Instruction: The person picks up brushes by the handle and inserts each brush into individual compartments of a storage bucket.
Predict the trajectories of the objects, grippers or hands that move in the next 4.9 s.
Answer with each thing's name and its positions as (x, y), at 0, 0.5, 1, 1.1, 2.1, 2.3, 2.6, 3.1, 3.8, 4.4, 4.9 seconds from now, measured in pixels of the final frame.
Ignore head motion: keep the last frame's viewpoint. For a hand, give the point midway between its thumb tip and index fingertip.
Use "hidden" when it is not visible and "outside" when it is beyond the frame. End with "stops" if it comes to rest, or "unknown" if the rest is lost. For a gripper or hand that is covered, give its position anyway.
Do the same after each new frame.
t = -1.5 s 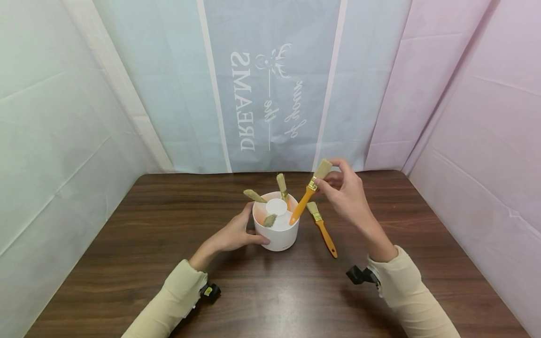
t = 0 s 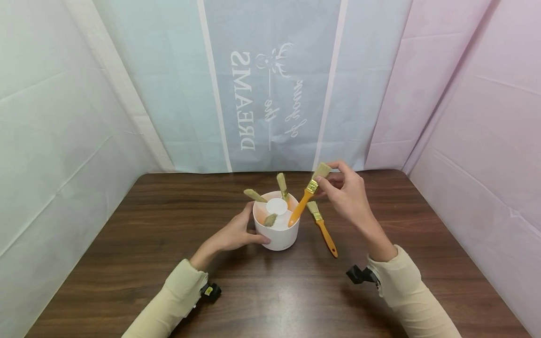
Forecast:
paintbrush with orange handle: (308, 194) (308, 194) (307, 196) (307, 196) (305, 199) (305, 199) (304, 200) (303, 202) (302, 206) stops
right hand: (322, 174) (323, 175) (322, 176) (322, 177) (321, 181) (320, 182) (319, 183) (317, 184) (317, 187) (315, 189) (314, 191)

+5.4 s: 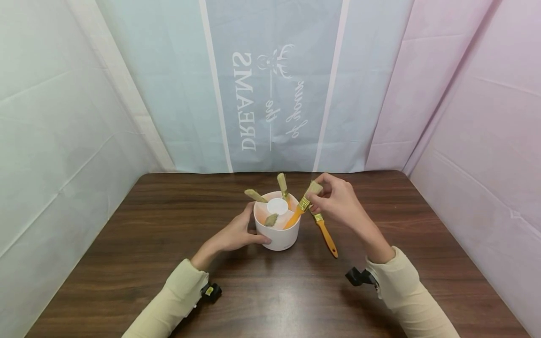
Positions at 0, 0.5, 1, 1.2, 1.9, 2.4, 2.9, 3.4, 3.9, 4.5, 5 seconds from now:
paintbrush with orange handle: (299, 212) (299, 213) (297, 214) (297, 215) (295, 216) (294, 217) (293, 217) stops
right hand: (313, 194) (312, 196) (311, 199) (310, 200) (309, 202) (307, 203) (306, 203) (305, 203) (304, 206) (301, 208) (302, 209)

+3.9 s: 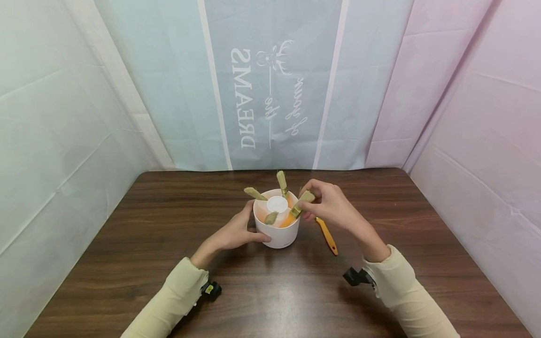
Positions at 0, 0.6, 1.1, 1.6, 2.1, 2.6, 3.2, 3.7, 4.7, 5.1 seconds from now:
right hand: (304, 204) (301, 206) (301, 207) (302, 208) (307, 198) (323, 180) (324, 197) (324, 205) (324, 213) (324, 214)

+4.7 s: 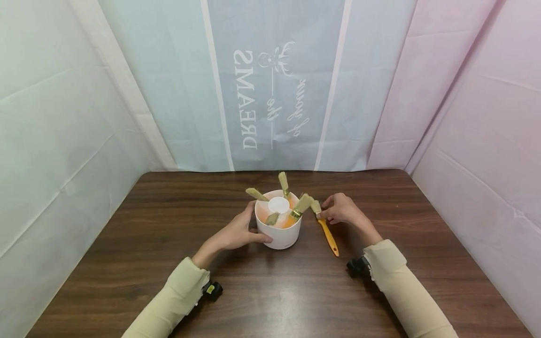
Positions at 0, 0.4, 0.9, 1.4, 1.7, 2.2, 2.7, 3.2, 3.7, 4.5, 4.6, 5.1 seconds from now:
paintbrush with orange handle: (325, 225) (326, 225) (326, 224) (325, 221) (324, 216) (323, 212) (324, 205) (327, 199) (326, 199) (319, 200) (317, 199) (311, 191)
right hand: (326, 214) (326, 215) (325, 215) (324, 209) (326, 203) (326, 197) (328, 190) (329, 183) (328, 182) (323, 180) (321, 179) (315, 173)

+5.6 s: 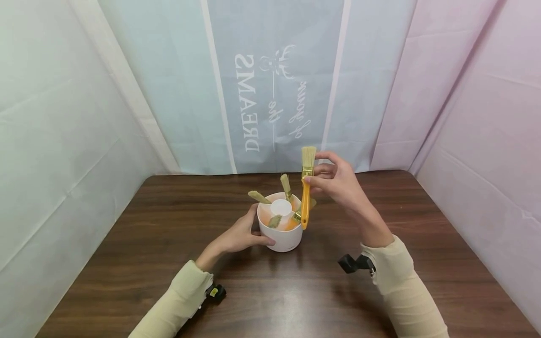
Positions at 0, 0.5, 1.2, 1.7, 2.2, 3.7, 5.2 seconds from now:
paintbrush with orange handle: (307, 187) (305, 181) (303, 178) (298, 178) (292, 184) (289, 189) (289, 192)
right hand: (313, 169) (313, 165) (314, 162) (308, 165) (299, 172) stops

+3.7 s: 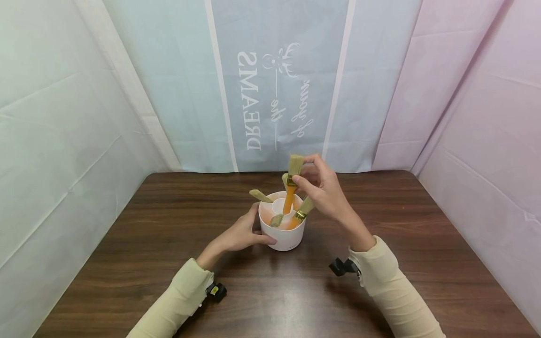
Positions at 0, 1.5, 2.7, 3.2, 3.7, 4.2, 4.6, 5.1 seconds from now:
paintbrush with orange handle: (292, 189) (291, 191) (290, 195) (290, 196) stops
right hand: (299, 172) (301, 174) (299, 179) (298, 181) (296, 182) stops

